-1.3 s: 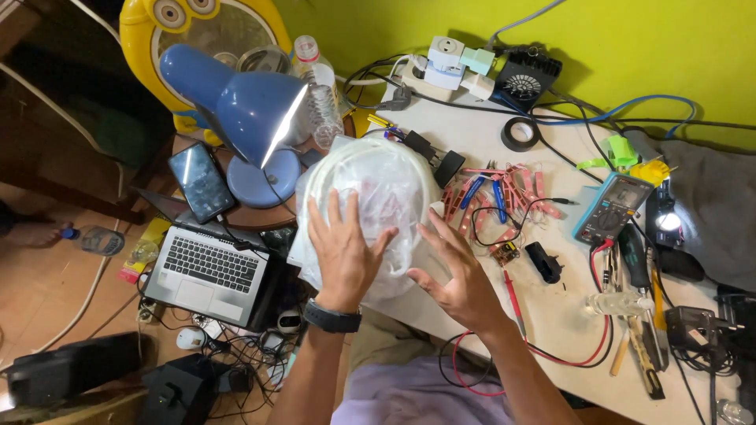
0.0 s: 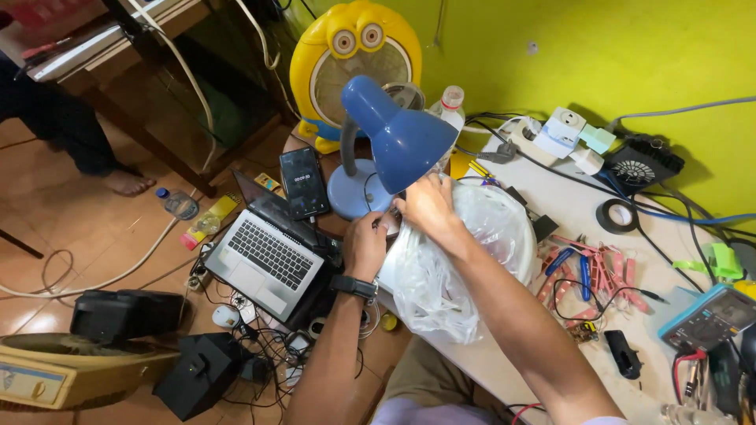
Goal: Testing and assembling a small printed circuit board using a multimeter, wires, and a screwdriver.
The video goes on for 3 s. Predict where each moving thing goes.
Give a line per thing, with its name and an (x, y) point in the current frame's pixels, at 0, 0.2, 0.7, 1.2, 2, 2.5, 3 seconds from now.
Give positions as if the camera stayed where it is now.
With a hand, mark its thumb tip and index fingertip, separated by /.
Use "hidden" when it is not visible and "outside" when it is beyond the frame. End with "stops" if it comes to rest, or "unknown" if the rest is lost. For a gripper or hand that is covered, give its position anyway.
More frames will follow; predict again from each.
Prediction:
black power adapter with cable: hidden hidden hidden hidden (731, 342) (704, 362) (668, 328)
left hand: (385, 226)/(380, 215) (385, 226)/(381, 212) (374, 219)/(376, 200) (354, 228)/(366, 212) (621, 305)/(610, 274) (681, 354)/(684, 343) (634, 325)/(622, 315)
right hand: (397, 202)/(407, 190) (393, 198)/(405, 181) (390, 208)/(406, 193) (371, 212)/(380, 213) (698, 338)/(727, 317) (660, 358)/(704, 341) (663, 350)/(698, 327)

